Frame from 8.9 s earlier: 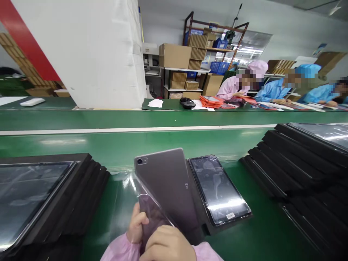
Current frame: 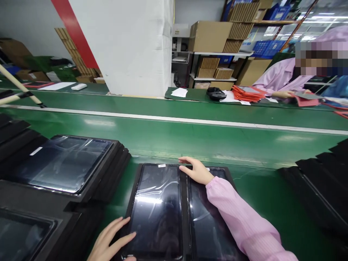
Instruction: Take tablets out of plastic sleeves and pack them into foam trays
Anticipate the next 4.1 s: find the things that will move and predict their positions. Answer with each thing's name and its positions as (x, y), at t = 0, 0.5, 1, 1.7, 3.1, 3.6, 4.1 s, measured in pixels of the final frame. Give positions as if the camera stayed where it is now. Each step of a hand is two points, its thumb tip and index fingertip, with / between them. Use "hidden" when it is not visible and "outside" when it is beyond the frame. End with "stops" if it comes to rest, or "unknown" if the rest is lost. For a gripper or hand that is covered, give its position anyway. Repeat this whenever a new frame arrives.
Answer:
black-screen tablet: (157, 212) (157, 212) (157, 212) (155, 206) (156, 201) stops
clear plastic sleeve: (157, 212) (146, 198) (157, 209) (169, 216) hidden hidden (154, 209)
right hand: (180, 168)/(177, 161) (184, 163)/(180, 162) (177, 163)/(174, 171) (182, 177)/(189, 177) unknown

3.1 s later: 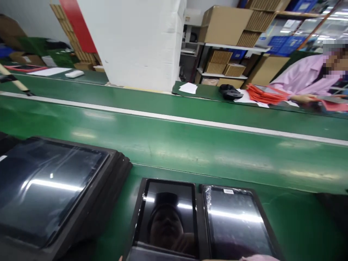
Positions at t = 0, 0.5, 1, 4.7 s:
black-screen tablet: (237, 223) (237, 223) (237, 223) (200, 246)
clear plastic sleeve: hidden hidden (165, 258) (176, 233)

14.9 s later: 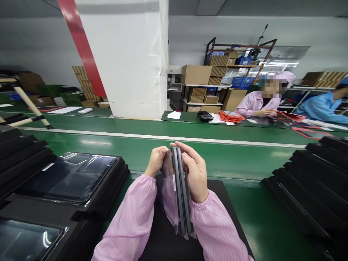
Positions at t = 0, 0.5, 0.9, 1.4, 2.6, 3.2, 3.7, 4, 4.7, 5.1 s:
black-screen tablet: (185, 192) (201, 188) (202, 189) (202, 191) (193, 206) (199, 207) (172, 200) (174, 200) (179, 198) (180, 200)
black-screen tablet: (173, 192) (183, 187) (183, 187) (184, 189) (175, 204) (177, 210) (166, 200) (167, 200) (170, 199) (171, 200)
left hand: (166, 148)/(167, 157) (178, 150)/(173, 160) (178, 150)/(173, 160) (177, 151)/(172, 160) (171, 158)/(170, 165) (160, 157)/(165, 163) (158, 137)/(166, 150) (161, 138)/(168, 150) (164, 138)/(169, 151) (165, 138)/(170, 152)
right hand: (183, 152)/(175, 144) (197, 148)/(191, 145) (197, 148)/(191, 147) (196, 149)/(190, 148) (191, 163)/(184, 149) (183, 214)/(175, 181) outside/(162, 205) (174, 215)/(168, 196) (183, 203)/(173, 200) (183, 208)/(171, 200)

